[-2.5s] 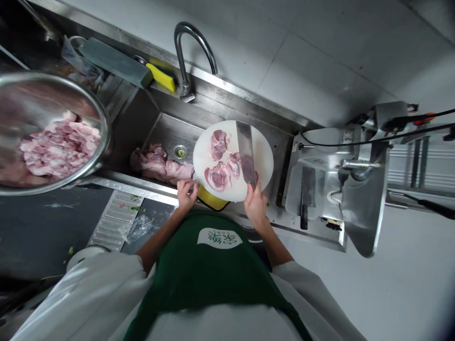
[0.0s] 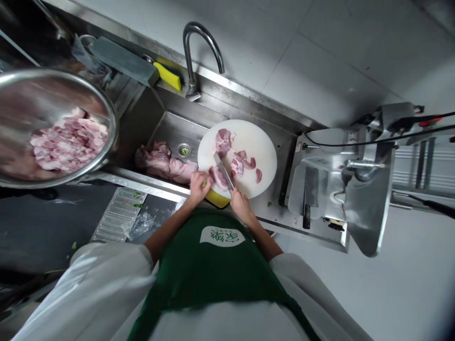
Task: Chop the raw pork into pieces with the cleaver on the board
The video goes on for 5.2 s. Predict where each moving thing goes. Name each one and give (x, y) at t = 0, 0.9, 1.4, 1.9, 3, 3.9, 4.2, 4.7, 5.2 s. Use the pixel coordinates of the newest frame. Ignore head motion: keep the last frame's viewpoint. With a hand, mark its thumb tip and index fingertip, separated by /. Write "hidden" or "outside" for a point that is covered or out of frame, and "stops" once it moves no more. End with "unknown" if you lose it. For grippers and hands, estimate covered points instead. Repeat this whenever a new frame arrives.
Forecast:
steel cleaver: (224, 171) (224, 171) (241, 172) (218, 172) (216, 166) (246, 197) (265, 198) (257, 194) (233, 179)
bunch of raw pork strips: hidden hidden hidden hidden hidden (233, 169) (233, 173) (224, 177) (189, 154)
left hand: (210, 179)/(211, 179) (214, 182)/(214, 181) (209, 180)/(210, 178) (217, 183)/(218, 183) (218, 184)/(219, 185) (216, 185)/(223, 184) (224, 178)/(237, 177) (221, 184)/(225, 182) (195, 147)/(190, 149)
right hand: (231, 192)/(231, 192) (229, 193)/(229, 191) (249, 195)/(248, 196) (225, 195)/(225, 193) (224, 188)/(224, 187) (255, 216)/(254, 217) (264, 220)/(262, 220) (256, 214)/(254, 216) (243, 196)/(242, 198)

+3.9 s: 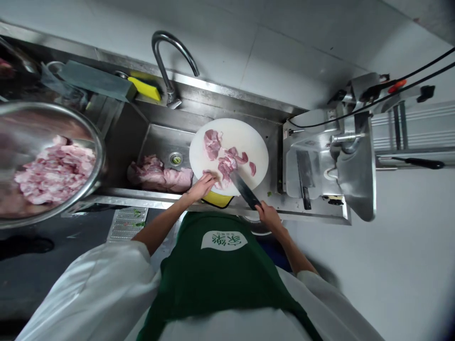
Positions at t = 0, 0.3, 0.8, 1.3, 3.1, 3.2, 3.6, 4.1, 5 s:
steel cleaver: (245, 190) (263, 188) (254, 186) (228, 176) (245, 174) (244, 174) (247, 177) (245, 160) (236, 179)
bunch of raw pork strips: (227, 167) (227, 170) (219, 176) (180, 159) (202, 159) (223, 165) (224, 172) stops
left hand: (213, 185)/(219, 183) (220, 177)/(232, 174) (218, 183)/(221, 180) (185, 151)/(179, 155) (210, 165)/(205, 160) (221, 173)/(218, 163) (224, 179)/(219, 171) (211, 180)/(208, 180) (226, 177)/(227, 175)
right hand: (256, 206)/(256, 208) (265, 209)/(264, 209) (257, 204)/(255, 208) (241, 190)/(241, 192) (252, 191)/(252, 193) (252, 192)/(252, 193) (256, 195)/(256, 197) (258, 187)/(257, 189) (245, 195)/(245, 196)

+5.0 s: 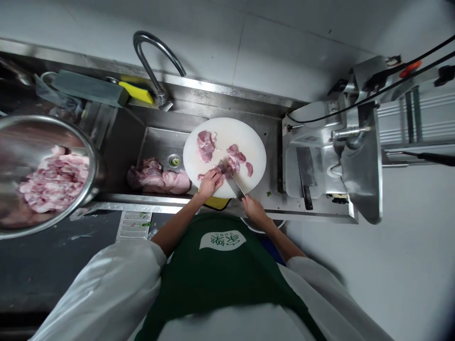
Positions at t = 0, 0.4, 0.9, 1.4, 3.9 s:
steel cleaver: (232, 181) (238, 177) (220, 175) (214, 168) hidden
bunch of raw pork strips: (219, 171) (213, 177) (212, 180) (211, 180) hidden
left hand: (222, 179)/(224, 176) (217, 185)/(215, 176) (218, 183)/(217, 180) (217, 182)/(220, 181) (226, 165)/(230, 161)
right hand: (241, 197)/(242, 198) (251, 196)/(251, 198) (230, 197)/(231, 197) (227, 191)/(228, 191) unknown

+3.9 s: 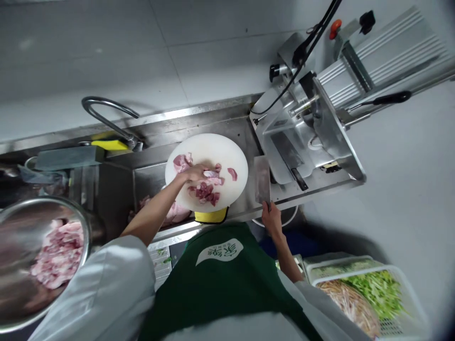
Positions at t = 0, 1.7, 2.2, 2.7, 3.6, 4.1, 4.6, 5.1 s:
steel cleaver: hidden (220, 185) (211, 189) (195, 176) (215, 196) (184, 188) (211, 183) (184, 192)
long raw pork strip: (211, 174) (192, 193) (193, 194) (195, 195) (194, 197) (192, 199) (191, 202) (190, 204)
left hand: (208, 180)/(212, 174) (181, 205)/(182, 208) (190, 203)/(185, 195) (188, 211)/(190, 214) (194, 201)/(194, 200) (196, 203)/(196, 203) (194, 202)/(192, 203) (191, 205)/(193, 205)

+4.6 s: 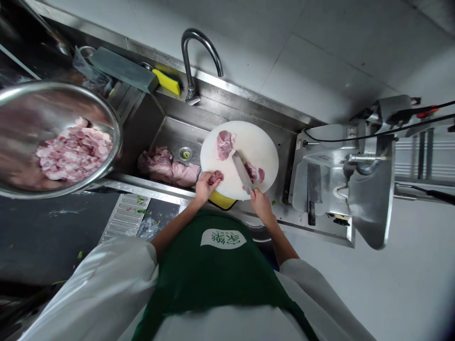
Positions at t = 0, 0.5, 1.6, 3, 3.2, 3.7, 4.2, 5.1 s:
steel cleaver: (242, 171) (215, 165) (219, 163) (234, 161) (234, 155) (224, 154) (232, 161) (230, 161)
long raw pork strip: (216, 177) (213, 178) (201, 201) hidden hidden hidden hidden hidden
left hand: (219, 179)/(216, 179) (214, 180)/(215, 181) (209, 191)/(207, 190) (224, 170)/(221, 168) (221, 182)/(215, 172) (213, 186)/(207, 186) (221, 178)/(216, 177) (220, 181)/(222, 181)
right hand: (252, 192)/(252, 194) (226, 186)/(227, 189) (230, 182)/(232, 184) (246, 179)/(247, 179) (246, 175)/(246, 176) (235, 179)/(235, 179) (242, 179)/(243, 181) (239, 177)/(239, 181)

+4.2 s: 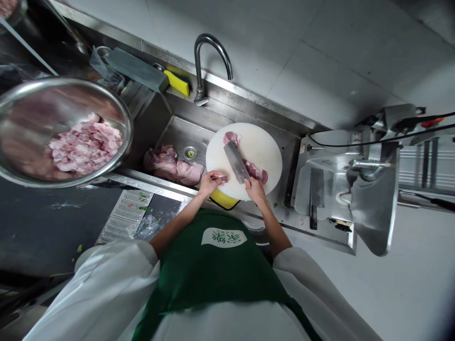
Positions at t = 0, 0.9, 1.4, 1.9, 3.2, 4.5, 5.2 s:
steel cleaver: (237, 162) (234, 161) (313, 186) (287, 193) (219, 148) (254, 172) (172, 135)
pile of chopped pork pieces: (253, 171) (253, 171) (249, 169) (246, 172) (246, 172) (253, 169) (173, 136)
left hand: (225, 177)/(220, 177) (224, 181)/(225, 181) (262, 177)/(267, 175) (243, 166)/(243, 160) (213, 168)/(215, 169) (259, 180)/(258, 166) (176, 141)/(168, 126)
right hand: (245, 180)/(246, 182) (242, 177)/(242, 181) (301, 204)/(295, 211) (278, 211)/(273, 216) (229, 169)/(231, 173) (249, 190)/(248, 196) (178, 170)/(180, 176)

